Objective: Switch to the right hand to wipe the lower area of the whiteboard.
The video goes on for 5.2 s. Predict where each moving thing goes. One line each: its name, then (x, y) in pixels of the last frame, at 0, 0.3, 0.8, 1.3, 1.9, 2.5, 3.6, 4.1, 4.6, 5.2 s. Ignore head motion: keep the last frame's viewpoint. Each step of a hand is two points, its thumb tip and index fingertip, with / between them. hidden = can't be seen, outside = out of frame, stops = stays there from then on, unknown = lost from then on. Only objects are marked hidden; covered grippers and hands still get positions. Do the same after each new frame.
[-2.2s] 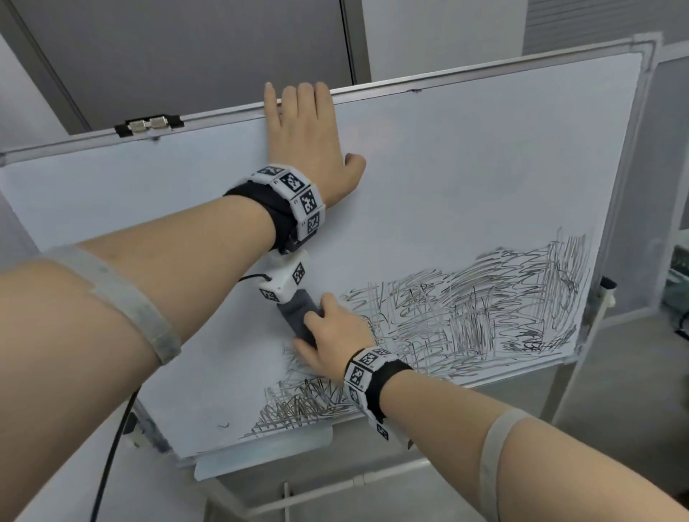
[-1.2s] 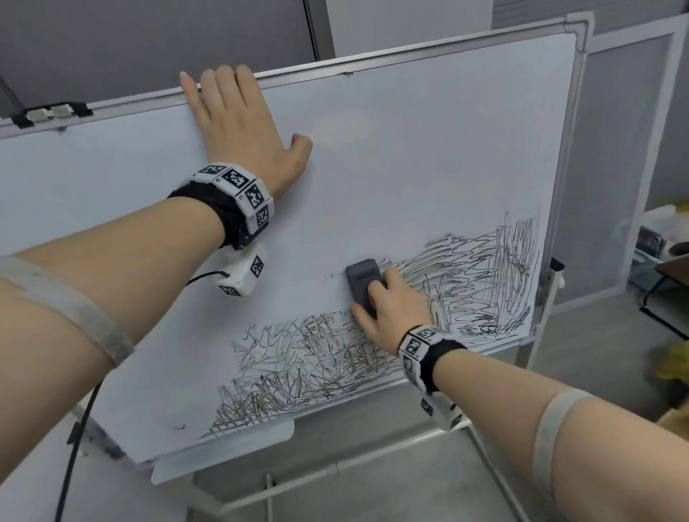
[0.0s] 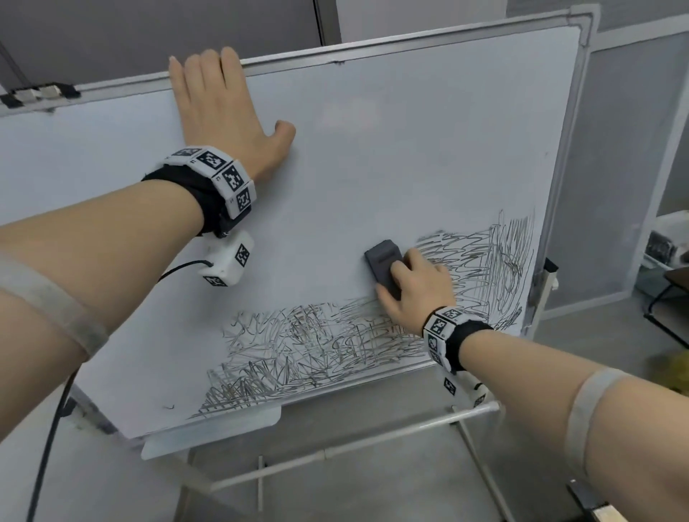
dark gray whiteboard eraser: (386, 267) (335, 281) (408, 259) (430, 262) (415, 253) (516, 239) (510, 263) (518, 221) (546, 245) (524, 276)
tilting whiteboard on a stand: (304, 230) (300, 238) (303, 235) (347, 228) (350, 229) (351, 232) (354, 230) (357, 233) (359, 233) (351, 232)
left hand: (281, 121)/(230, 70) (277, 127)/(228, 73) (294, 117)/(243, 70) (403, 95)/(358, 55) (405, 93)/(359, 56) (401, 92)/(359, 60) (404, 92)/(361, 57) (401, 98)/(365, 60) (399, 100)/(366, 62) (392, 105)/(357, 58)
right hand: (381, 289)/(399, 285) (332, 304)/(351, 298) (398, 279)/(418, 278) (422, 282)/(442, 282) (412, 279)/(431, 275) (503, 255)/(520, 260) (496, 276)/(511, 280) (507, 242)/(524, 235) (531, 259)/(547, 252) (516, 285)/(532, 277)

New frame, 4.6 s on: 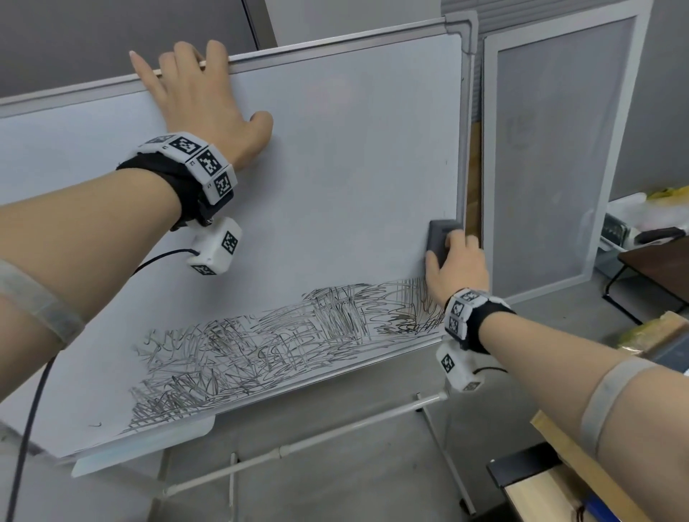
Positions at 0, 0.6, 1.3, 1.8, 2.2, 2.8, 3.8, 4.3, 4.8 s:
dark gray whiteboard eraser: (444, 242) (429, 272) (281, 299) (175, 305) (175, 305) (169, 318) (144, 359) (141, 361) (139, 417)
tilting whiteboard on a stand: (239, 243) (231, 243) (156, 260) (178, 259) (209, 238) (233, 225) (200, 232) (191, 262) (163, 276)
left hand: (256, 114)/(221, 78) (246, 121)/(211, 75) outside outside outside (125, 438)/(130, 442) (156, 435)/(148, 435) (168, 427)/(170, 418) (169, 436)/(171, 419)
right hand: (430, 256)/(445, 248) (421, 281)/(437, 273) (272, 315)/(291, 303) (179, 328)/(187, 310) (186, 326)/(188, 311) (189, 336)/(179, 321) (163, 368)/(139, 357) (157, 369)/(136, 359) (159, 420)/(134, 416)

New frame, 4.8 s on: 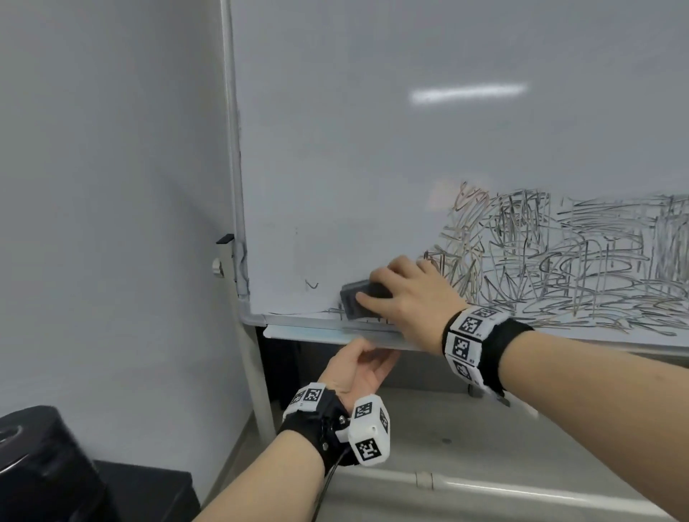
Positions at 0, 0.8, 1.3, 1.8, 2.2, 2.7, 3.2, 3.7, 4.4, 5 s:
dark gray whiteboard eraser: (367, 298) (293, 297) (363, 312) (266, 320) (316, 313) (373, 316) (370, 317) (431, 318) (401, 320) (394, 328)
tilting whiteboard on a stand: (517, 97) (500, 72) (495, 78) (486, 82) (493, 75) (508, 74) (526, 68) (521, 75) (523, 80) (547, 73)
left hand: (382, 347)/(386, 329) (379, 356)/(377, 340) (383, 353)/(380, 333) (379, 361)/(379, 347) (383, 356)/(380, 337) (381, 353)/(378, 339) (383, 353)/(381, 340) (381, 357)/(385, 340) (382, 356)/(385, 338) (387, 360)/(394, 339)
right hand: (384, 315)/(365, 292) (328, 300)/(301, 301) (393, 311)/(365, 317) (283, 320)/(268, 323) (338, 305)/(318, 315) (400, 313)/(374, 320) (399, 318)/(388, 326) (453, 321)/(429, 333) (439, 316)/(402, 326) (425, 337)/(402, 332)

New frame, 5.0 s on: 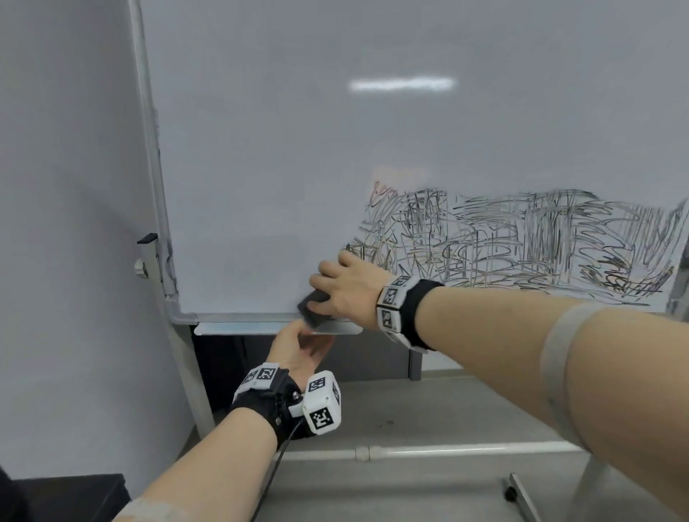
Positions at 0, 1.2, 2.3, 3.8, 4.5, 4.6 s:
dark gray whiteboard eraser: (317, 306) (345, 296) (411, 184) (421, 278) (435, 315) (434, 308)
tilting whiteboard on a stand: (422, 92) (441, 86) (438, 77) (426, 93) (407, 100) (412, 97)
left hand: (314, 336)/(319, 318) (315, 307)/(324, 309) (309, 298)/(316, 310) (298, 286)/(306, 304) (291, 284)/(299, 306) (294, 284)/(301, 306)
right hand: (343, 311)/(325, 309) (368, 309)/(341, 289) (429, 206)/(409, 179) (444, 291)/(420, 274) (450, 331)/(433, 310) (448, 323)/(433, 301)

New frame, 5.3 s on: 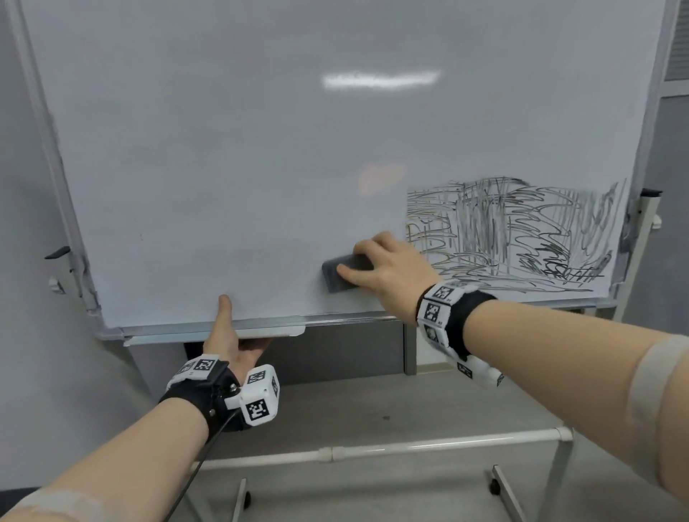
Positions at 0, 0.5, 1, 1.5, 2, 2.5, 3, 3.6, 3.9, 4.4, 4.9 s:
dark gray whiteboard eraser: (347, 272) (343, 305) (311, 307) (407, 207) (414, 286) (456, 169) (419, 301) (488, 258) (508, 147) (472, 258) (487, 264)
tilting whiteboard on a stand: (364, 92) (362, 102) (361, 104) (354, 92) (370, 85) (381, 87) (376, 79) (378, 83) (380, 86) (378, 87) (384, 90)
left hand: (233, 290)/(249, 309) (240, 290)/(255, 308) (231, 287)/(251, 306) (226, 286)/(252, 301) (340, 285)/(342, 304) (353, 274)/(350, 297) (347, 275)/(357, 299) (347, 274)/(339, 305) stops
right hand: (377, 283)/(345, 267) (377, 311)/(341, 304) (343, 315)/(313, 306) (431, 226)/(408, 202) (434, 301)/(414, 281) (472, 187)/(458, 164) (449, 311)/(419, 298) (521, 272)/(491, 253) (518, 171)/(513, 141) (502, 270)/(473, 255) (506, 275)/(491, 259)

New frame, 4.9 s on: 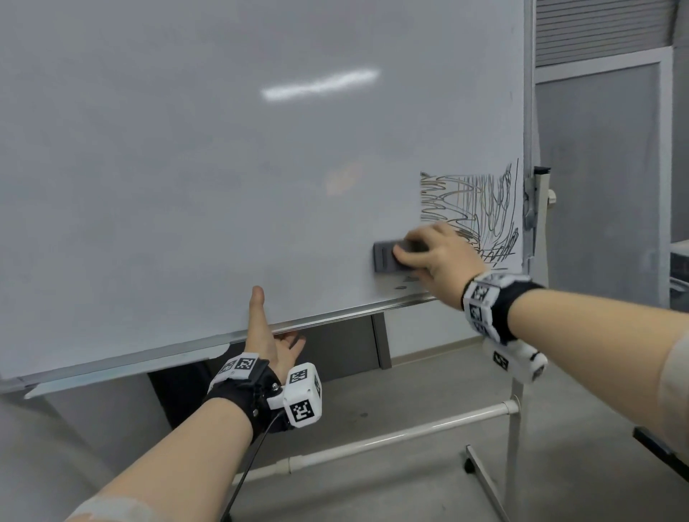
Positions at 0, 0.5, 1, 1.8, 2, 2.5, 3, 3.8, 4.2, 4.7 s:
dark gray whiteboard eraser: (397, 256) (413, 195) (400, 288) (422, 258) (428, 239) (420, 201) (522, 172) (433, 269) (442, 215) (472, 236)
tilting whiteboard on a stand: (269, 97) (271, 102) (272, 101) (271, 97) (265, 91) (283, 104) (280, 108) (283, 100) (290, 103) (291, 106)
left hand: (263, 285)/(269, 315) (264, 285)/(267, 311) (252, 280)/(265, 308) (262, 283)/(271, 312) (291, 281)/(298, 305) (393, 283)/(382, 297) (398, 294)/(377, 296) (389, 297)/(398, 297) (390, 297)/(403, 298) (392, 299)/(396, 303)
right hand: (416, 265)/(399, 251) (434, 212)/(415, 190) (414, 306)/(401, 287) (438, 274)/(423, 255) (439, 261)/(438, 223) (421, 230)/(427, 203) (507, 190)/(526, 169) (449, 291)/(434, 258) (471, 240)/(447, 207) (504, 257)/(475, 226)

